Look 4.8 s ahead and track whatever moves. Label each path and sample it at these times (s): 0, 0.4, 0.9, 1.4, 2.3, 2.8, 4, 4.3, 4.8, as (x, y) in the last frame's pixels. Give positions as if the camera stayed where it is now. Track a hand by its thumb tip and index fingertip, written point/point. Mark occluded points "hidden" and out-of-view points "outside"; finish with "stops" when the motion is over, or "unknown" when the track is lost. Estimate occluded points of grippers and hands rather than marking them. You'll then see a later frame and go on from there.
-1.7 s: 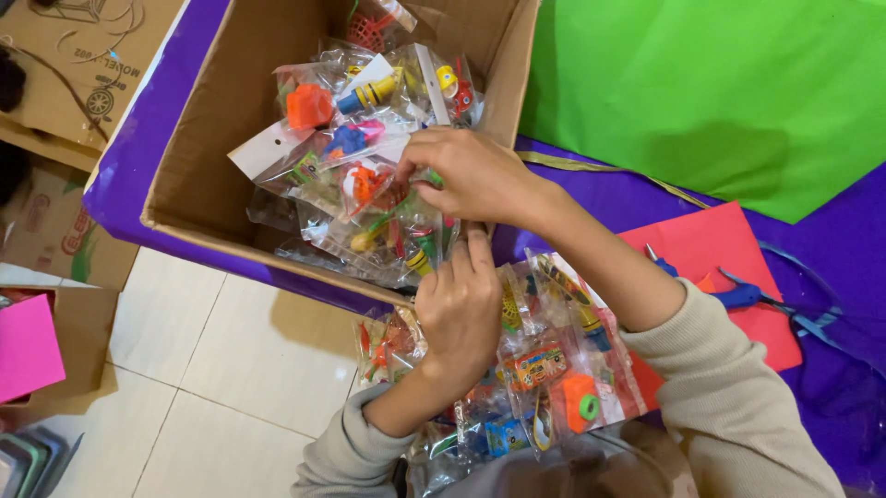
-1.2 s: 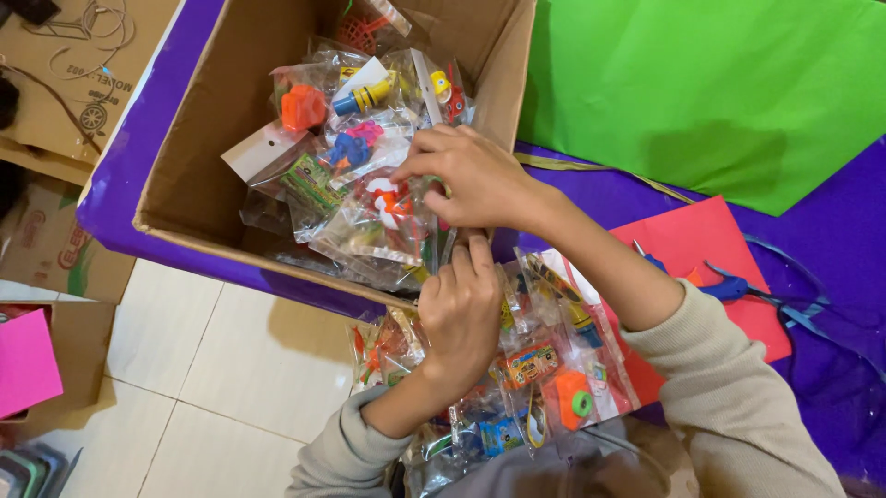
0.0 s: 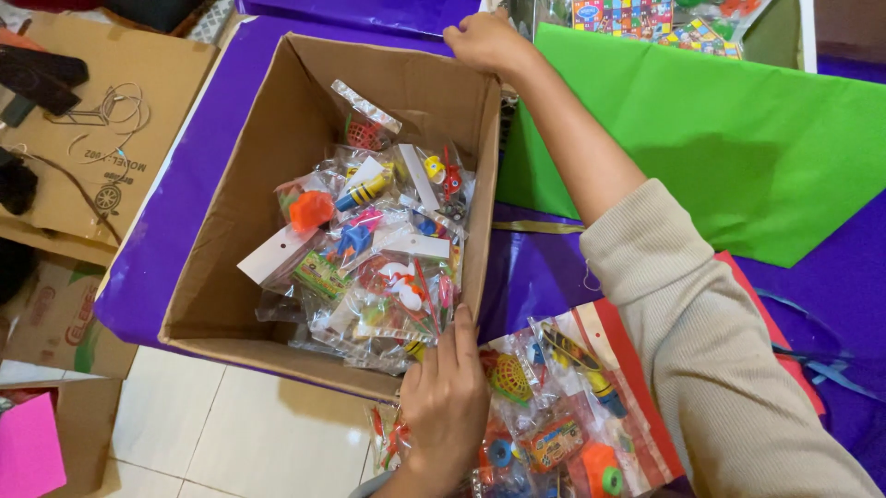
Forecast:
open brown cardboard box: (346, 214) (346, 216) (349, 231) (345, 236) (345, 245) (341, 254) (364, 250) (384, 232) (402, 220)
empty glue gun blister pack: (509, 14) (509, 16) (512, 10) (511, 7) (513, 1) (509, 0) (380, 416) (164, 446) (220, 286)
left hand: (454, 338)/(460, 306) (458, 344)/(460, 312) (463, 343)/(461, 318) (470, 340)/(460, 325) (469, 351)/(462, 328) (473, 360)/(458, 337) (324, 489)/(269, 368) outside (210, 318)/(172, 317)
right hand: (448, 26)/(465, 55) (460, 19)/(472, 54) (451, 21)/(459, 48) (451, 42)/(454, 40) (467, 28)/(461, 81) (458, 36)/(464, 63) (488, 438)/(458, 408) (468, 416)/(424, 363) (502, 404)/(495, 395)

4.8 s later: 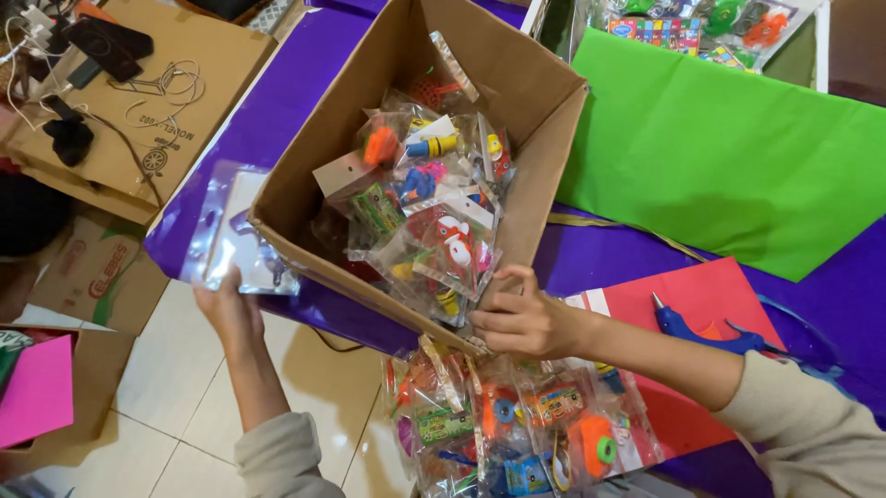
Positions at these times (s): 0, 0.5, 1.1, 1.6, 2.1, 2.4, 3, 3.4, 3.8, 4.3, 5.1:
open brown cardboard box: (418, 166) (385, 154) (391, 150) (390, 150) (382, 175) stops
bagged blue and pink toy: (419, 181) (419, 181) (419, 181) (419, 181) (419, 181) (375, 171) (614, 195) (752, 297) (708, 355) (662, 325) (633, 338)
blue hot glue gun: (699, 336) (699, 336) (699, 336) (699, 336) (699, 336) (699, 336) (699, 336) (699, 336) (699, 336) (699, 336) (671, 348)
left hand: (233, 262)/(199, 256) (268, 228)/(247, 215) (235, 218)/(224, 206) (175, 228)/(172, 206) (379, 241)/(387, 213) (393, 236)/(395, 223) (500, 241)/(487, 207) (602, 304)/(622, 302) (608, 303)/(609, 302) (595, 286)/(599, 277) (585, 318)/(589, 310)
right hand: (486, 340)/(481, 338) (458, 326)/(452, 325) (446, 318)/(435, 317) (461, 325)/(445, 283) (441, 220)/(432, 204) (426, 211)/(411, 195) (574, 220)/(546, 219) (626, 289)/(598, 272) (616, 347)/(603, 324) (607, 347)/(611, 308) (711, 368)/(686, 333)

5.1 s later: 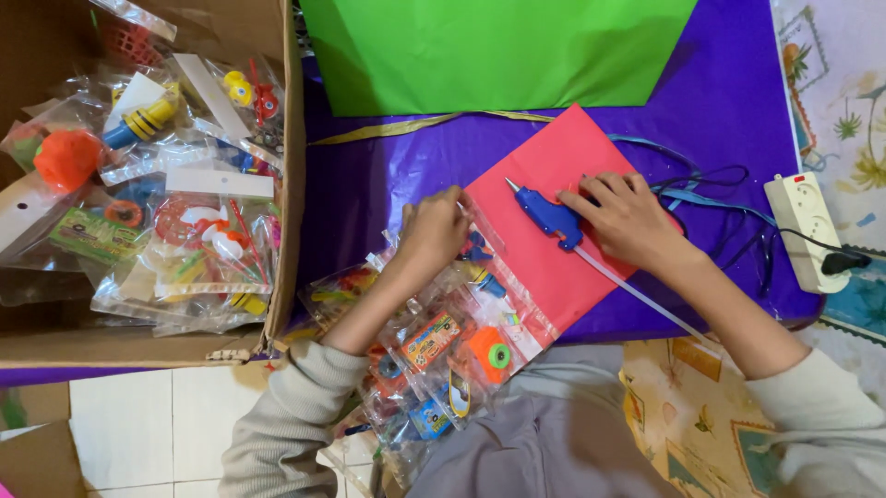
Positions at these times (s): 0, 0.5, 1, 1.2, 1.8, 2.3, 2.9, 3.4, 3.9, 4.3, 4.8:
bagged blue and pink toy: (472, 242) (475, 244) (474, 235) (476, 235) (479, 230) (479, 231) (474, 225) (468, 215) (464, 207) stops
blue hot glue gun: (551, 216) (570, 199) (553, 169) (553, 164) (565, 150) (562, 138) (544, 163) (521, 158) (514, 158) (516, 160) (519, 168)
left hand: (466, 219)/(468, 209) (462, 232)/(465, 210) (461, 220)/(466, 208) (477, 220)/(470, 208) (479, 229)/(473, 194) (484, 229)/(475, 197) (478, 223)/(468, 192) (475, 221)/(462, 189) (472, 219)/(462, 186) stops
right hand: (596, 216)/(564, 193) (579, 224)/(572, 189) (538, 195)/(546, 224) (548, 191)/(541, 201) (569, 162)/(538, 171) (553, 153)/(547, 166) (528, 189)/(549, 224) (515, 190)/(536, 220) (510, 193)/(523, 214) (513, 194)/(522, 214) (516, 202)/(527, 213)

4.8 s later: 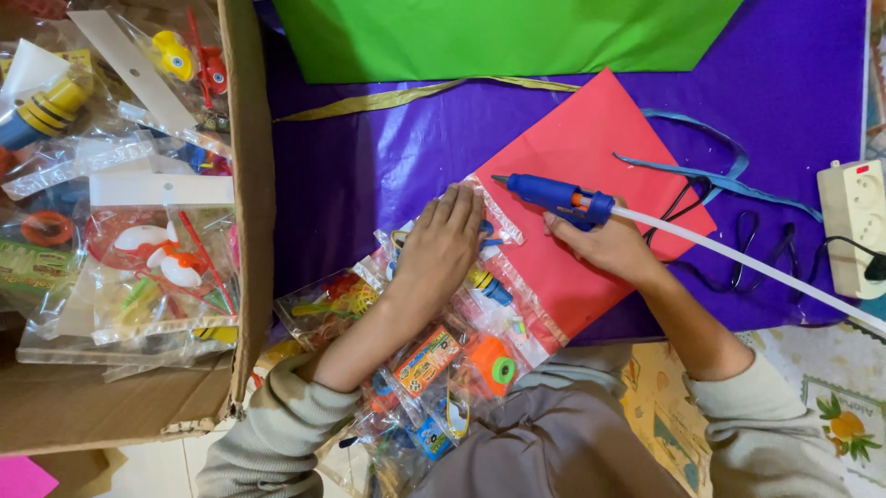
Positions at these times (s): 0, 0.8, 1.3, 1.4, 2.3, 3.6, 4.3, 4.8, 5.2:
blue hot glue gun: (558, 198) (553, 190) (533, 179) (529, 179) (539, 201) (523, 201) stops
right hand: (545, 221)/(556, 234) (538, 213)/(549, 232) (510, 213)/(516, 199) (507, 213)/(511, 200) (529, 219)/(537, 219) (519, 221)/(534, 226) (519, 222)/(535, 229) (516, 218)/(541, 234) (518, 218)/(548, 238)

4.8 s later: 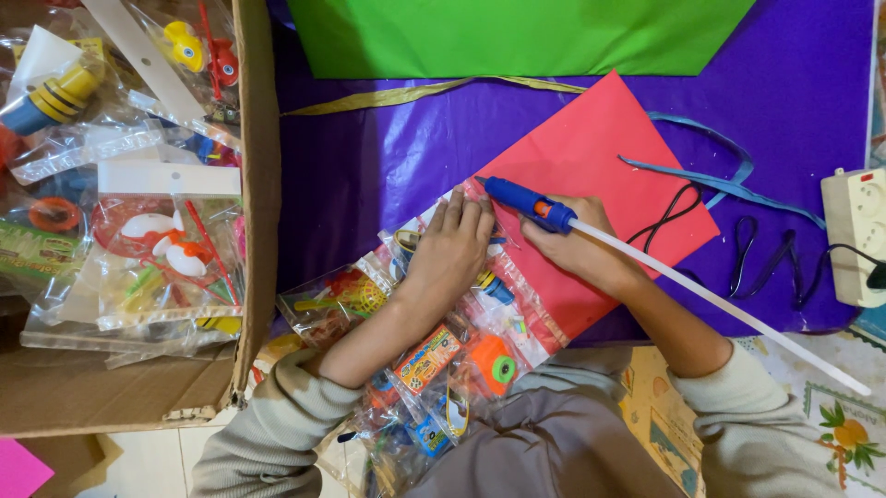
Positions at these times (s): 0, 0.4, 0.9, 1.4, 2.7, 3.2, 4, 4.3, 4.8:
blue hot glue gun: (529, 203) (529, 204) (531, 207) (531, 208) (580, 201) (579, 201) (578, 202) (580, 201) (564, 188)
left hand: (479, 230)/(486, 198) (480, 231)/(486, 198) (480, 230)/(485, 199) (481, 230)/(484, 199) (481, 232)/(490, 192) (482, 231)/(494, 189) (488, 225)/(486, 184) (492, 222)/(484, 181) (502, 249)/(481, 176)
right hand: (523, 219)/(548, 235) (525, 219)/(555, 239) (528, 221)/(554, 240) (529, 220)/(556, 242) (573, 222)/(591, 229) (565, 220)/(584, 228) (565, 214)/(581, 225) (564, 218)/(574, 225) (540, 209)/(527, 207)

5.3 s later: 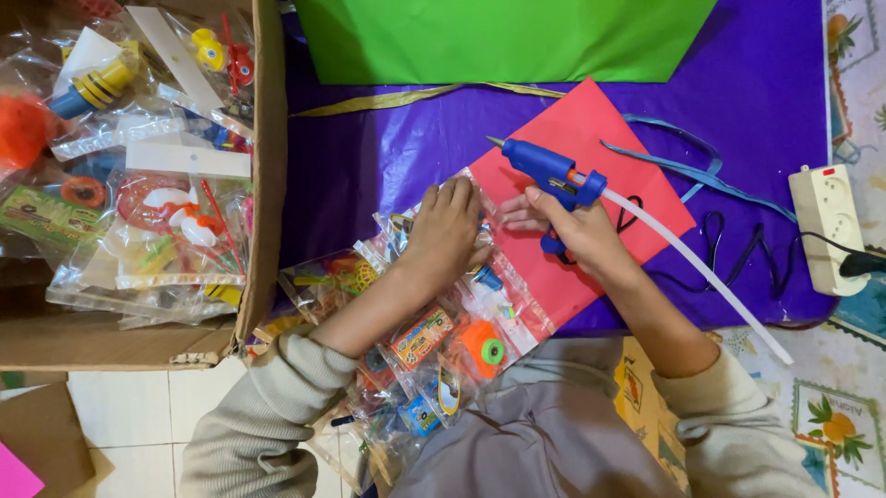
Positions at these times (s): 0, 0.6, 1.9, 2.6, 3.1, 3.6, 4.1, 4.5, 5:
bagged blue and pink toy: (478, 221) (474, 202) (468, 188) (468, 187) (468, 185) (470, 187) (479, 204) (485, 215) (487, 220)
blue hot glue gun: (552, 172) (571, 203) (532, 206) (531, 208) (534, 212) (535, 215) (566, 225) stops
left hand: (492, 251)/(475, 188) (488, 212)/(477, 197) (483, 190)/(468, 202) (483, 187)/(467, 202) (481, 189)/(466, 201) (482, 193)/(470, 197) (487, 209)/(481, 194) (487, 219)/(479, 193) (496, 233)/(481, 188)
right hand: (523, 189)/(512, 201) (551, 226)/(554, 244) (521, 224)/(537, 235) (520, 224)/(540, 239) (523, 228)/(544, 243) (529, 233)/(549, 246) (549, 235)/(572, 244) (550, 236)/(581, 247) (552, 240)/(573, 255)

